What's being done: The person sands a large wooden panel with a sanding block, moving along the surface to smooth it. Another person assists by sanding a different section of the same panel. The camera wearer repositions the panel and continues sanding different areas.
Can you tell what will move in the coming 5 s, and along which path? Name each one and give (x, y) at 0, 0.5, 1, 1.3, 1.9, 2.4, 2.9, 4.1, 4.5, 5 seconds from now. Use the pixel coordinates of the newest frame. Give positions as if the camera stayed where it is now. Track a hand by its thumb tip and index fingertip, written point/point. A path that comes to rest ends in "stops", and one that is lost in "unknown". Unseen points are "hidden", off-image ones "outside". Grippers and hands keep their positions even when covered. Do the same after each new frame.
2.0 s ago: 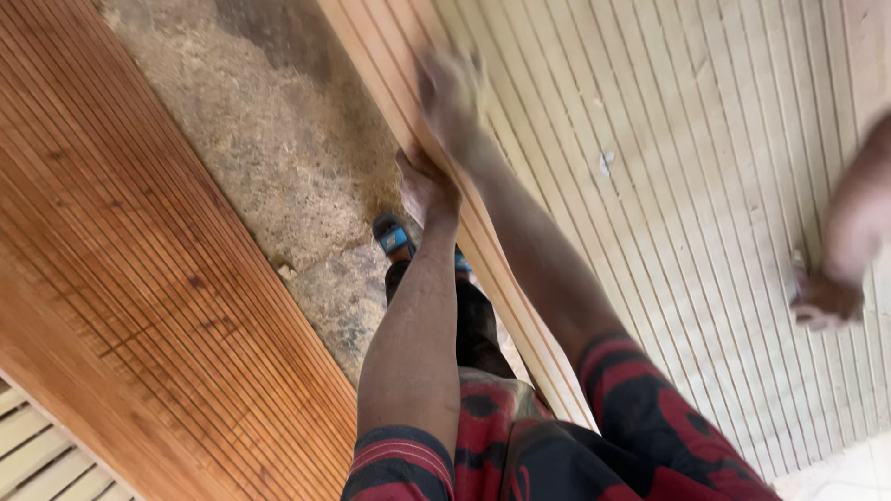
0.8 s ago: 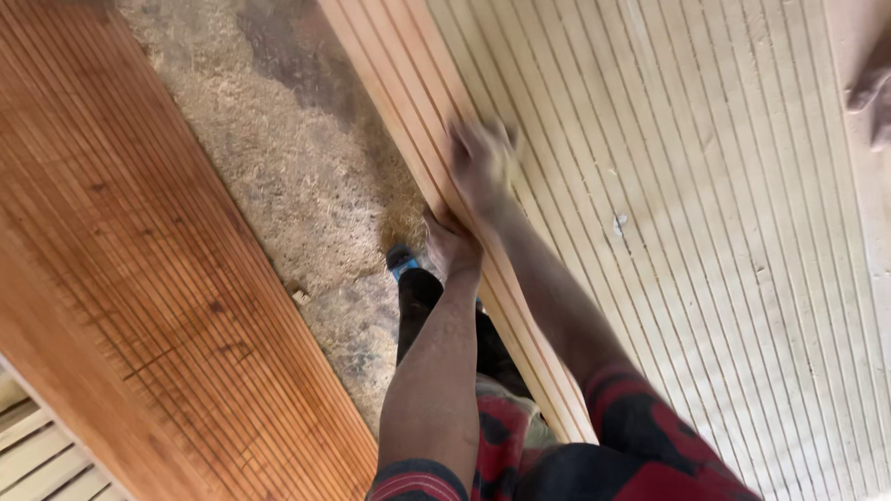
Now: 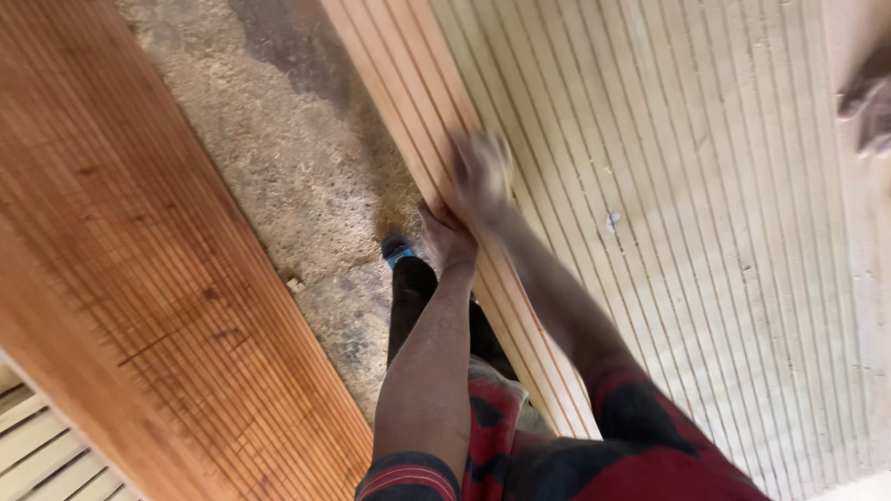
small folded reddish sandpaper block: (458, 156) (501, 259) outside (373, 31) outside (358, 52) (350, 27) outside outside outside
left hand: (437, 195)/(429, 192) (440, 203)/(431, 194) (429, 188)/(424, 177) (430, 196)/(420, 191) (426, 194)/(412, 189) (428, 198)/(414, 189) (284, 103)/(291, 101) outside outside outside
right hand: (455, 152)/(449, 133) (504, 265)/(499, 248) outside (367, 9)/(363, 1) outside (363, 28)/(357, 31) (356, 10)/outside outside outside outside

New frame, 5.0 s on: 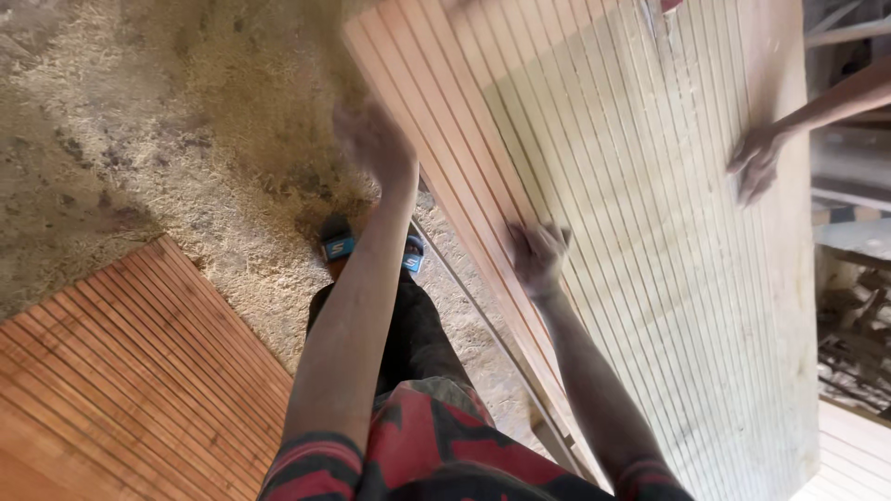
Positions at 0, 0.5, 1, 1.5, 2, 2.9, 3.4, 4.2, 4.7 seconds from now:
small folded reddish sandpaper block: (518, 242) (504, 218) (425, 48) (534, 234) (507, 170) (455, 41) (518, 176) (457, 46) (530, 178)
left hand: (380, 109)/(358, 107) (386, 79)/(370, 85) (383, 68)/(375, 87) (388, 60)/(382, 77) (385, 67)/(382, 88) (397, 70)/(386, 85) (387, 65)/(373, 78) (382, 57)/(376, 74) (382, 72)/(380, 92)
right hand: (509, 223)/(511, 232) (507, 206)/(503, 210) (421, 32)/(418, 30) (525, 217)/(527, 221) (403, 7)/outside (449, 29)/(449, 31) (511, 160)/(513, 167) (455, 33)/(453, 33) (519, 169)/(526, 173)

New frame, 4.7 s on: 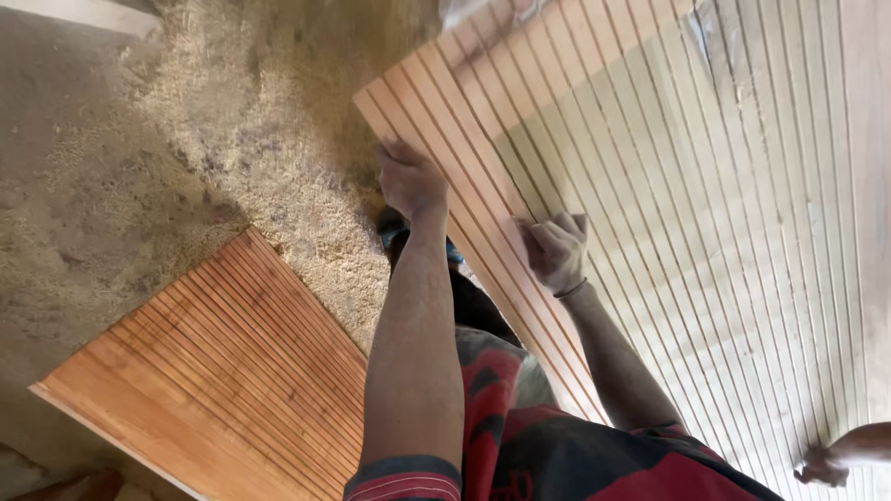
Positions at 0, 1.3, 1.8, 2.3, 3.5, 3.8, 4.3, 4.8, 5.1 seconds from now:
small folded reddish sandpaper block: (529, 242) (462, 127) hidden hidden (595, 367) (621, 410) hidden hidden hidden
left hand: (390, 140)/(395, 147) (385, 133)/(389, 142) (382, 133)/(387, 138) (374, 132)/(358, 131) (387, 141)/(389, 139) (371, 115)/(378, 117) (574, 290)/(590, 265) (642, 431)/(659, 418) (640, 430)/(653, 415)
right hand: (519, 232)/(525, 237) (475, 150)/(470, 133) (516, 240)/(515, 215) (525, 266)/(526, 241) (592, 365)/(594, 357) (628, 408)/(618, 402) (627, 426)/(640, 414) (641, 470)/(652, 461) (656, 469)/(661, 458)

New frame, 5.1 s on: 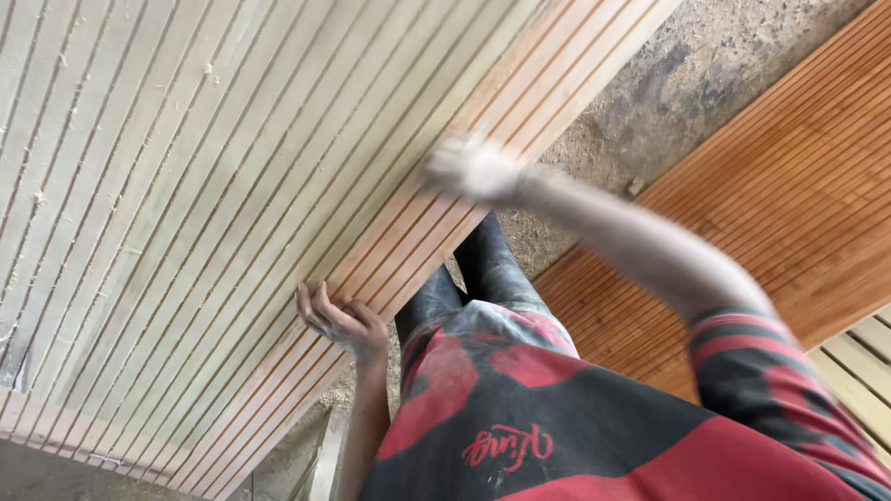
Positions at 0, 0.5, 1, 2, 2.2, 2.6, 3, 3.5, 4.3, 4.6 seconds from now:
small folded reddish sandpaper block: hidden (374, 238) (414, 187) (408, 252) (424, 213) (440, 203) (561, 57) (512, 140) (541, 96) outside
left hand: (347, 298)/(323, 283) (341, 302)/(313, 292) (341, 305)/(313, 289) (405, 207)/(413, 206) (439, 193)/(426, 192) (454, 189)/(440, 190) (580, 42)/(558, 58) (529, 114)/(515, 120) (557, 73)/(542, 85) outside
right hand: (439, 192)/(419, 186) (367, 282)/(349, 277) (403, 201)/(397, 202) (411, 285)/(418, 252) (514, 270)/(525, 254) (532, 321)/(535, 324) (549, 310)/(548, 314) (623, 155)/(621, 153) (621, 73)/(626, 75) (616, 75)/(624, 78)

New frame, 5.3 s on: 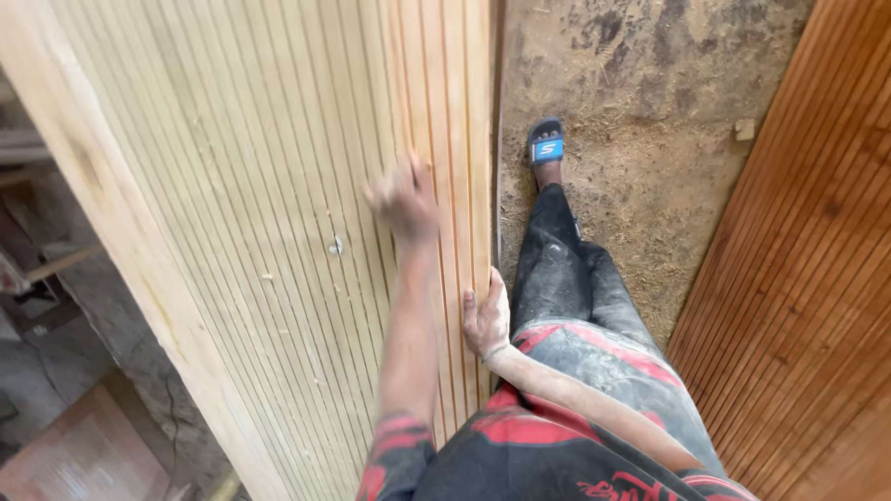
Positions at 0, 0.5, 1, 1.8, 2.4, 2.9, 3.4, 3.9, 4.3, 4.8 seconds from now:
small folded reddish sandpaper block: (416, 171) (427, 235) outside outside outside outside outside outside outside outside
left hand: (415, 162)/(418, 166) (428, 220)/(425, 217) outside outside outside outside outside outside outside outside
right hand: (468, 291)/(490, 267) (472, 294)/(491, 271) (470, 160)/(527, 115) outside outside outside outside outside outside outside

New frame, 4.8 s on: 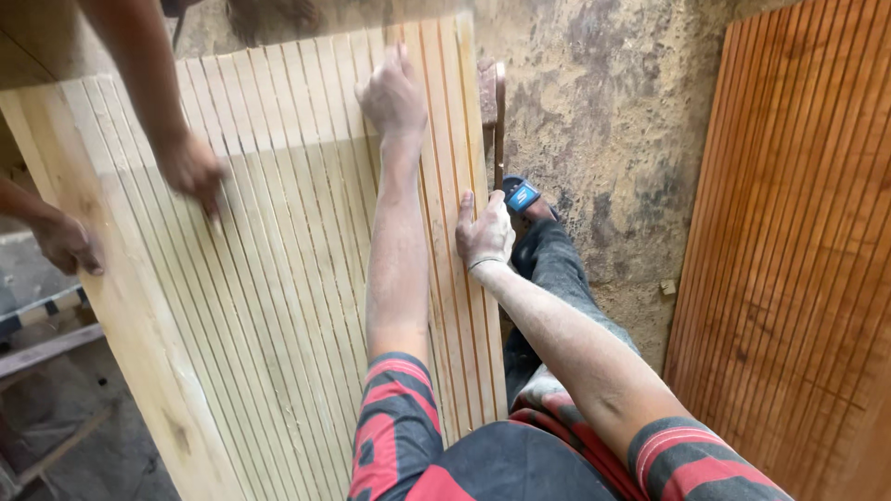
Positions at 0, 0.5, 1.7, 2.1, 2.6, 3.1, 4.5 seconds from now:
small folded reddish sandpaper block: (401, 61) (397, 55) (393, 24) (412, 162) (436, 247) (418, 208) (425, 354)
left hand: (400, 59)/(404, 68) (395, 43)/(398, 45) (393, 1)/(393, 8) (414, 149)/(417, 160) (434, 236)/(437, 249) (419, 201)/(419, 204) (422, 339)/(418, 330)

